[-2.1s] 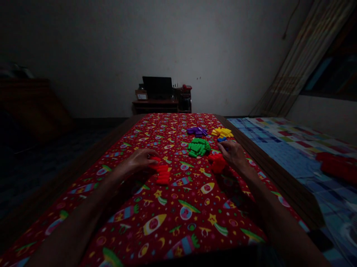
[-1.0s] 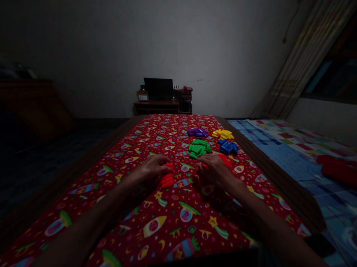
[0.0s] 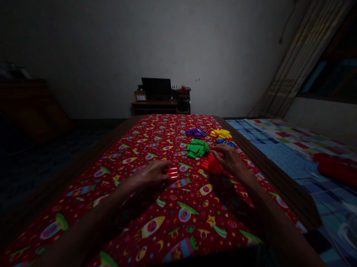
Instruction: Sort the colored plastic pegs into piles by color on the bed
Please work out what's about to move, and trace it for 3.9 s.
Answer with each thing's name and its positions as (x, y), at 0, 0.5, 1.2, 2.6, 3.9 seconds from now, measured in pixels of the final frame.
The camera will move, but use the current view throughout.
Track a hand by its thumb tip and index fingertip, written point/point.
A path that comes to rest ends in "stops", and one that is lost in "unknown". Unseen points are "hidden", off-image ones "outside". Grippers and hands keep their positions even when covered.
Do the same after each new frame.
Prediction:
red plastic peg block: (172, 174) (205, 161) hidden hidden hidden
left hand: (171, 177)/(174, 173) (182, 167)/(183, 167) (178, 170)/(181, 171) (157, 159)/(160, 160) (166, 163)/(170, 165)
right hand: (213, 153)/(210, 153) (210, 163)/(210, 167) (231, 148)/(231, 152) (211, 151)/(220, 161) (192, 160)/(189, 160)

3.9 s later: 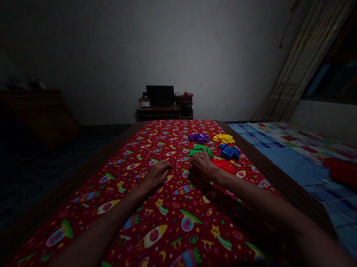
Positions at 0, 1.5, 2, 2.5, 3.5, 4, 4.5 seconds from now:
heap of colored plastic pegs: (215, 151) (215, 151) (215, 151) (215, 151) (215, 151) (215, 151) (207, 152)
left hand: (169, 169)/(173, 170) (132, 159)/(134, 158) (125, 160)/(127, 156) unknown
right hand: (194, 165)/(192, 166) (248, 142)/(243, 147) (246, 142)/(242, 149) (245, 143)/(241, 149) (245, 145)/(241, 150) unknown

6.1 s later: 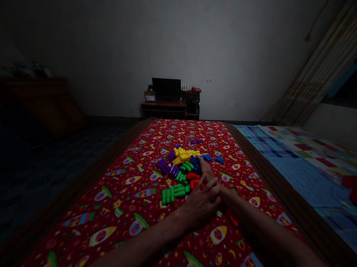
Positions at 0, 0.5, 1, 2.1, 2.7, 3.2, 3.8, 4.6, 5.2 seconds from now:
heap of colored plastic pegs: (187, 173) (174, 169) (172, 172) (157, 172) (159, 178) (155, 181) (150, 183) (146, 182) (153, 173)
left hand: (218, 206)/(220, 198) (180, 180)/(181, 171) (226, 203)/(225, 201) (145, 203)/(141, 177) (138, 154)/(135, 148) (156, 153)/(164, 155) (141, 204)/(143, 183) (148, 219)/(141, 183) (153, 194)/(148, 170)
right hand: (198, 166)/(192, 158) (221, 154)/(218, 161) (222, 158)/(218, 156) (165, 141)/(160, 148) (180, 178)/(178, 161) (155, 193)/(153, 169) (162, 214)/(158, 186) (160, 163)/(158, 157) (181, 187)/(177, 169)

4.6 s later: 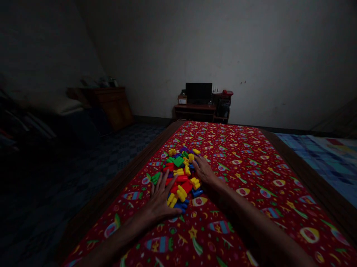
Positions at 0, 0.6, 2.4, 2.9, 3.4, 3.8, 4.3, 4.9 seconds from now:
heap of colored plastic pegs: (179, 177) (186, 169) (177, 168) (178, 167) (183, 169) (205, 177) (214, 179) (219, 181)
left hand: (180, 210)/(176, 176) (185, 189)/(183, 166) (159, 151)/(162, 149) (161, 152)/(164, 150) (174, 152)/(173, 148) (208, 157)/(208, 151) (180, 140)/(182, 140) (234, 152)/(234, 154)
right hand: (193, 161)/(191, 155) (213, 188)/(210, 170) (247, 180)/(247, 170) (267, 179)/(268, 171) stops

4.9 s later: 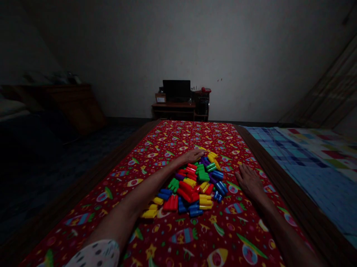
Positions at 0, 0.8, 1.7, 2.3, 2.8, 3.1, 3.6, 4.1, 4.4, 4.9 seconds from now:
heap of colored plastic pegs: (194, 183) (201, 179) (199, 168) (196, 171) (193, 174) stops
yellow plastic peg block: hidden hidden hidden hidden hidden hidden (209, 159) (210, 158) (217, 151) (227, 149)
left hand: (205, 152)/(207, 153) (187, 212)/(186, 177) (215, 198)/(222, 194) (186, 177)/(183, 161) (164, 158)/(167, 154) (170, 164)/(175, 157) (173, 166)/(178, 158) stops
right hand: (237, 174)/(239, 166) (238, 173)/(239, 166) (237, 173)/(239, 166) (205, 170)/(204, 161) (209, 151)/(203, 153) (200, 143)/(197, 142) (209, 147)/(206, 146) (211, 158)/(210, 156) (217, 153)/(215, 154) (226, 150)/(228, 154)

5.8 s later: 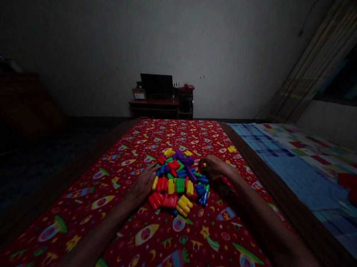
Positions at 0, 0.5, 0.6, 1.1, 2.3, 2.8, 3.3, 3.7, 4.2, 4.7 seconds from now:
yellow plastic peg block: (204, 165) (228, 150) stops
yellow plastic peg block: (212, 174) (212, 174) (212, 174) (215, 178) (233, 155) stops
yellow plastic peg block: (189, 154) (189, 154) (189, 154) (189, 154) (193, 151) (226, 150) stops
yellow plastic peg block: (170, 154) (170, 154) (170, 154) (170, 154) (170, 154) (170, 154) (169, 153) (203, 145) (222, 149) (223, 152)
right hand: (205, 169)/(200, 167) (226, 150)/(224, 146) (223, 150)/(221, 145) (209, 175)/(206, 171) (193, 153)/(194, 154) (226, 143)/(225, 143) (171, 157)/(166, 152) (202, 146)/(202, 144) (225, 143)/(223, 142) (171, 171)/(167, 169)

